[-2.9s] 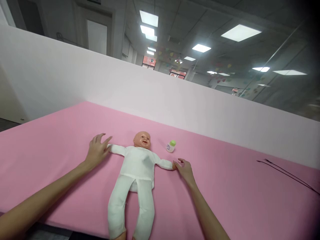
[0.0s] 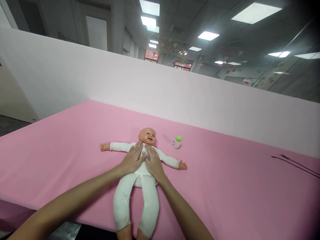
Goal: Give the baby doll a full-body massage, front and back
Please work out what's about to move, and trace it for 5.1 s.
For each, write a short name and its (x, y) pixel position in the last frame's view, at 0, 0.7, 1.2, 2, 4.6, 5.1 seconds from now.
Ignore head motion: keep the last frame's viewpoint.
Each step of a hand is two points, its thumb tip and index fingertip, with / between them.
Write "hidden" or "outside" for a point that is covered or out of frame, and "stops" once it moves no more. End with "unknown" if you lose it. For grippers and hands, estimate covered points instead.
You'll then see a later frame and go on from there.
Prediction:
left hand: (146, 154)/(143, 144) (148, 168)/(145, 152) (136, 169)/(133, 155) (134, 171)/(134, 156) (110, 213)/(113, 206) (129, 169)/(130, 167)
right hand: (144, 153)/(144, 144) (141, 166)/(141, 151) (149, 165)/(153, 155) (150, 166)/(153, 156) (183, 152)/(182, 154) (162, 148)/(163, 154)

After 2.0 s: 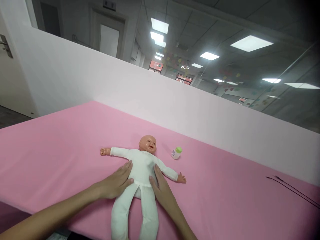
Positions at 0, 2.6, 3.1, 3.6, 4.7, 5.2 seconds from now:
left hand: (134, 179)/(134, 163) (109, 223)/(112, 216) (131, 177)/(132, 175) outside/(105, 233) (115, 226)/(118, 222) (132, 199)/(135, 196)
right hand: (150, 175)/(153, 165) (183, 165)/(182, 166) (164, 158)/(164, 164) (180, 159)/(179, 162) (176, 156)/(175, 160) (167, 158)/(168, 163)

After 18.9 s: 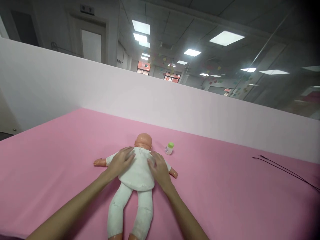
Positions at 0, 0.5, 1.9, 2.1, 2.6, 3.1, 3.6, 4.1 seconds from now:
left hand: (134, 154)/(135, 151) (129, 160)/(131, 151) (159, 140)/(167, 144) (147, 139)/(158, 142) (136, 142)/(145, 141) (145, 144)/(151, 139) (135, 152)/(134, 155) (134, 154)/(134, 158)
right hand: (149, 159)/(149, 153) (152, 168)/(153, 158) (159, 146)/(160, 136) (148, 152)/(155, 140) (127, 172)/(137, 146) (126, 171)/(134, 143) (142, 154)/(140, 153) (145, 156)/(144, 157)

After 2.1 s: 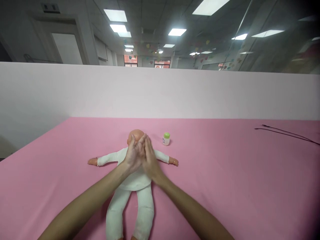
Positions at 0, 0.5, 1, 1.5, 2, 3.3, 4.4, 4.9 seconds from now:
left hand: (135, 136)/(149, 135) (122, 142)/(134, 138) (129, 142)/(138, 135) (127, 151)/(128, 154) (129, 153)/(129, 157) (128, 166)/(127, 173) (123, 178)/(125, 185) (124, 181)/(127, 188)
right hand: (138, 149)/(145, 134) (113, 177)/(122, 146) (108, 178)/(115, 144) (135, 151)/(133, 151) (140, 153)/(139, 154) (139, 166)/(139, 170) (142, 177)/(137, 181) (141, 180)/(138, 185)

